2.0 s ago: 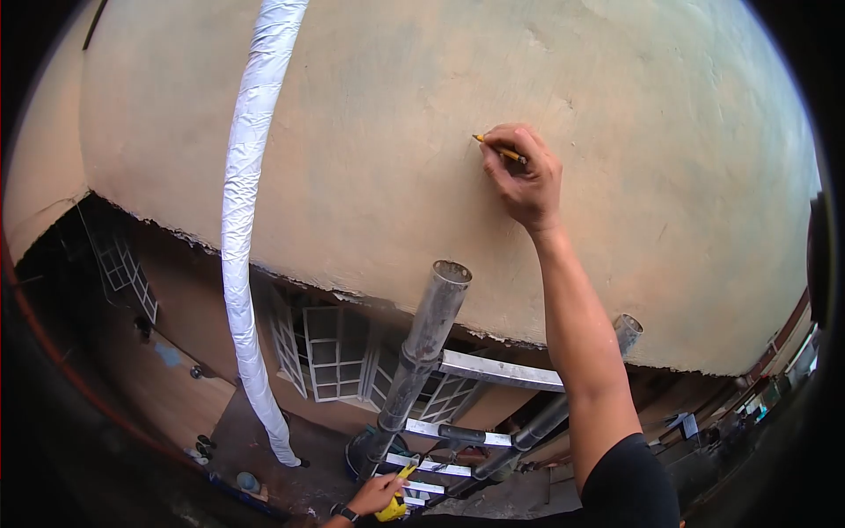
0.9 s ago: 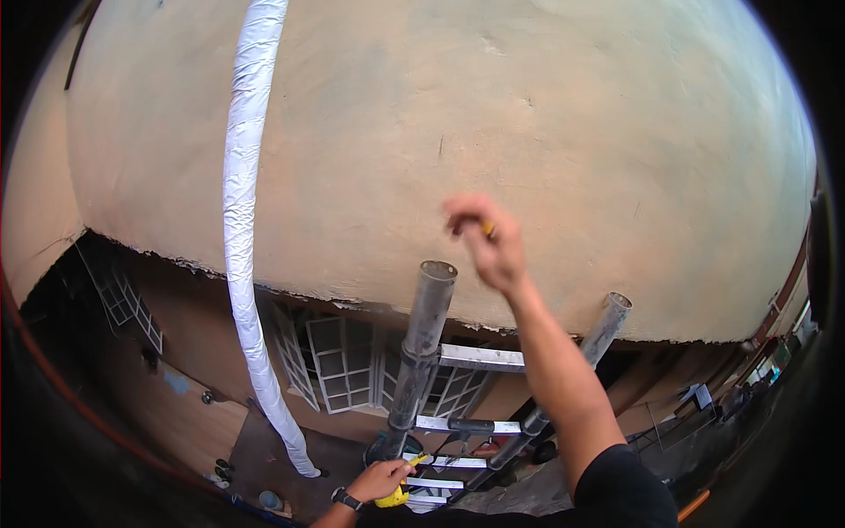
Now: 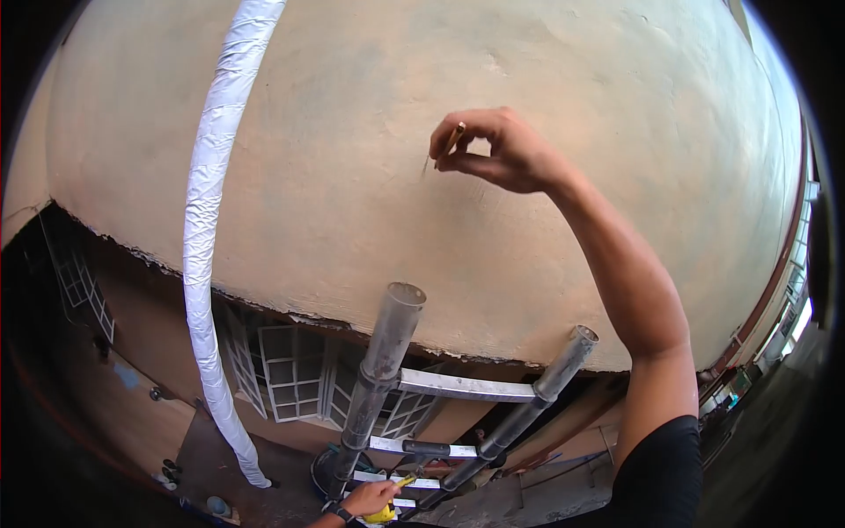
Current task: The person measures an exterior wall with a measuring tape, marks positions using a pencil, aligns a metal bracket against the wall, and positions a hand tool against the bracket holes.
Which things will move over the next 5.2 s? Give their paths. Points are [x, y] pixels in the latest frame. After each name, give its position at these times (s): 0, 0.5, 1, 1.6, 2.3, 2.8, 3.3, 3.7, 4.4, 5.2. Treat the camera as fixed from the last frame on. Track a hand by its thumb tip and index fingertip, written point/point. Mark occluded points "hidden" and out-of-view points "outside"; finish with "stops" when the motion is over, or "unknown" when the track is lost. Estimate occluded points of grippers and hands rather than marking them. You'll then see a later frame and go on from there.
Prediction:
yellow pencil: [450, 144] [444, 145] [442, 144] [636, 305] [623, 276] [623, 278] [624, 277] [623, 276] [618, 272] [622, 278]
yellow tape measure: [380, 512] [356, 521] outside [358, 504] [363, 505] [357, 502] stops
left hand: [396, 487]/[396, 492] [364, 497]/[366, 502] [380, 505]/[382, 509] [357, 506]/[359, 511] [364, 504]/[366, 510] [359, 500]/[360, 505] stops
right hand: [443, 164]/[439, 152] [441, 157]/[430, 154] [440, 159]/[431, 154] [622, 289]/[624, 289] [617, 263]/[622, 266] stops

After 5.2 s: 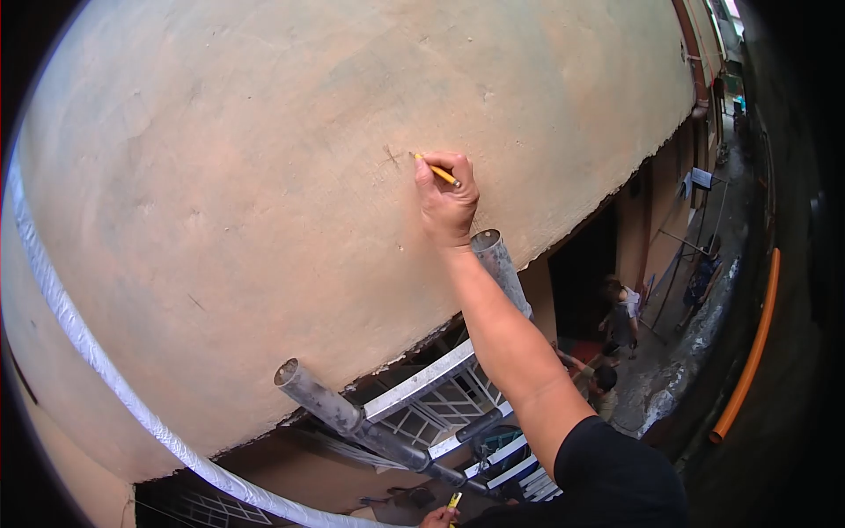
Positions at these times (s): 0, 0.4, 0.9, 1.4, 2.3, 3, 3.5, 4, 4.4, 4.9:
yellow pencil: [438, 170] [454, 383] hidden hidden hidden hidden hidden hidden hidden hidden
yellow tape measure: [453, 510] [469, 509] [553, 478] [566, 442] [582, 420] [575, 417] [575, 423] [580, 422] [587, 417] [583, 412]
left hand: [455, 509]/[461, 512] [464, 482]/[474, 481] [545, 456]/[549, 457] [433, 429]/[426, 421] [417, 390]/[395, 374] [415, 391]/[386, 367] [416, 392]/[386, 368] [414, 391]/[387, 374] [418, 391]/[400, 383] [419, 392]/[396, 389]
right hand: [416, 163]/[422, 161] [441, 389]/[435, 380] [538, 491]/[551, 471] [570, 442]/[566, 435] [577, 420]/[583, 413] [568, 418]/[574, 410] [568, 423]/[575, 416] [573, 422]/[579, 415] [579, 416]/[587, 410] [577, 418]/[578, 409]

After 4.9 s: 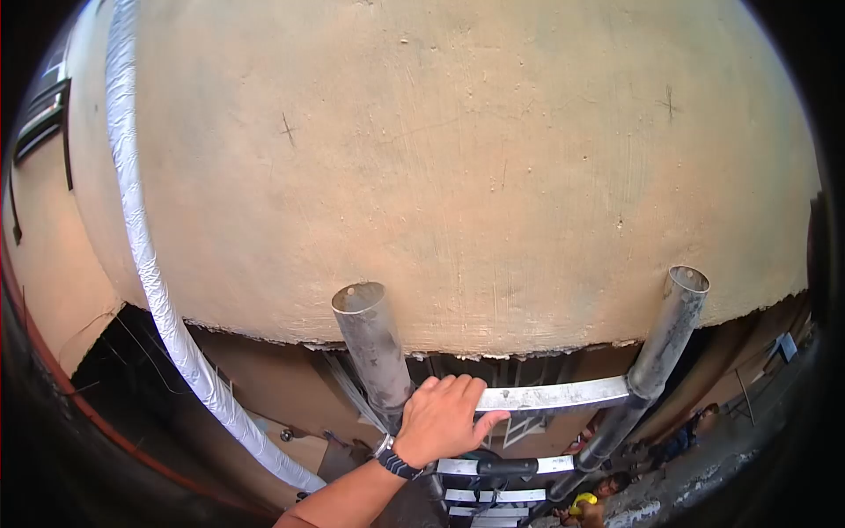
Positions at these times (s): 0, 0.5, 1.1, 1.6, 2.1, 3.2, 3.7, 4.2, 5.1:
yellow tape measure: [584, 503] hidden hidden hidden hidden [580, 517] [578, 510] [556, 511] hidden
right hand: [575, 505]/[582, 496] [576, 502]/[581, 496] [575, 506]/[579, 499] [574, 508]/[579, 500] [571, 511]/[576, 502] [569, 516]/[575, 512] [569, 510]/[577, 514] [561, 508]/[570, 506] [566, 501]/[568, 500]

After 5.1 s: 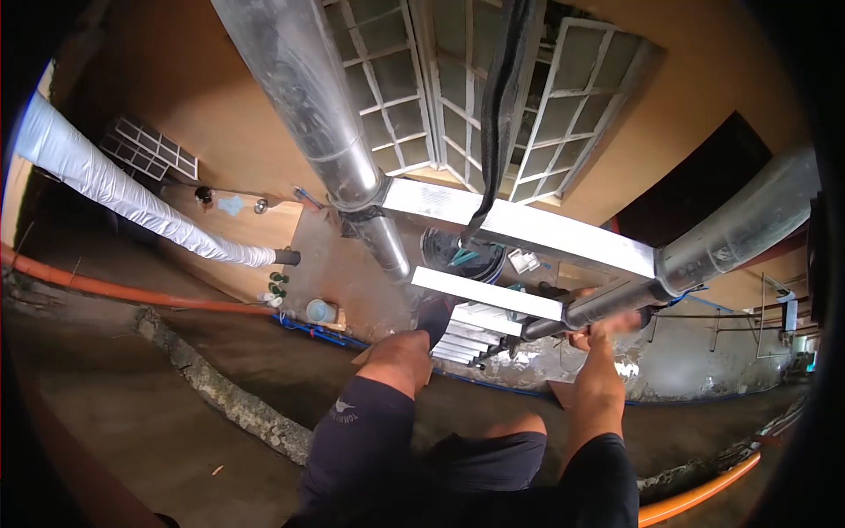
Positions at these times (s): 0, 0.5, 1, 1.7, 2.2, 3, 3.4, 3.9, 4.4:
right hand: [592, 315]/[594, 314] [587, 315]/[582, 315] [645, 284]/[642, 279] unknown

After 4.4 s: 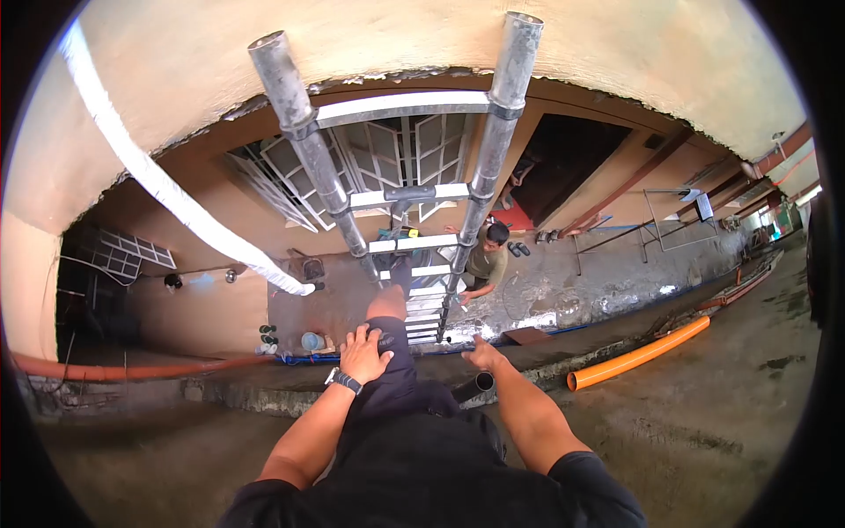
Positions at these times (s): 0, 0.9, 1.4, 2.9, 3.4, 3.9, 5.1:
teal metal bracket: hidden hidden hidden [496, 276] [507, 292] [508, 299] [461, 206]
left hand: [390, 353]/[377, 332] [398, 306]/[371, 285] [402, 312]/[378, 288] [395, 306]/[377, 278] [394, 304]/[378, 276] [394, 306]/[377, 277] [455, 70]/[452, 79]
right hand: [464, 354]/[477, 332] [470, 305]/[486, 291] [459, 303]/[467, 290] [487, 307]/[507, 299] [487, 282]/[500, 271] [492, 269]/[495, 269] [583, 311]/[576, 287]

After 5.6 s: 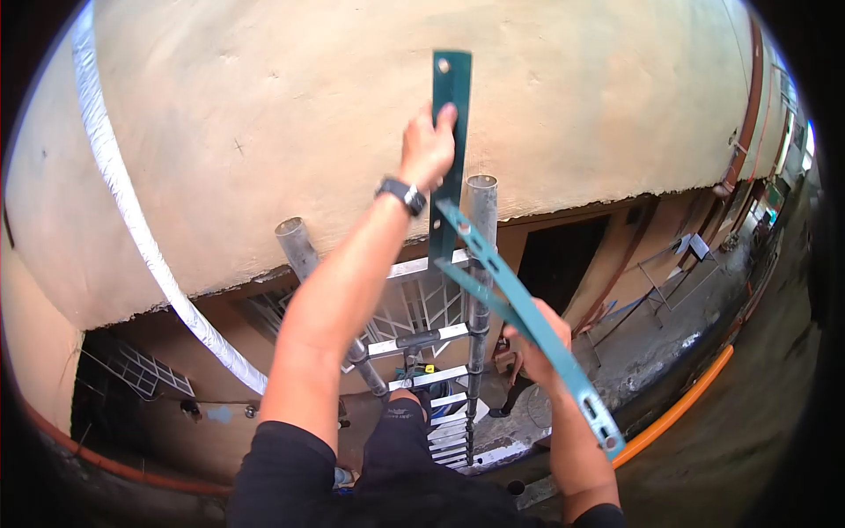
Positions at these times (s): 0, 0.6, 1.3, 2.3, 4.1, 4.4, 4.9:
teal metal bracket: [473, 240] [484, 147] [475, 190] [474, 193] hidden [472, 199] [473, 199]
left hand: [449, 107]/[445, 112] [431, 68]/[440, 22] [445, 165]/[439, 105] [445, 166]/[445, 107] unknown
right hand: [513, 324]/[514, 309] [517, 213]/[518, 196] [497, 257]/[502, 255] [498, 261]/[503, 249] unknown

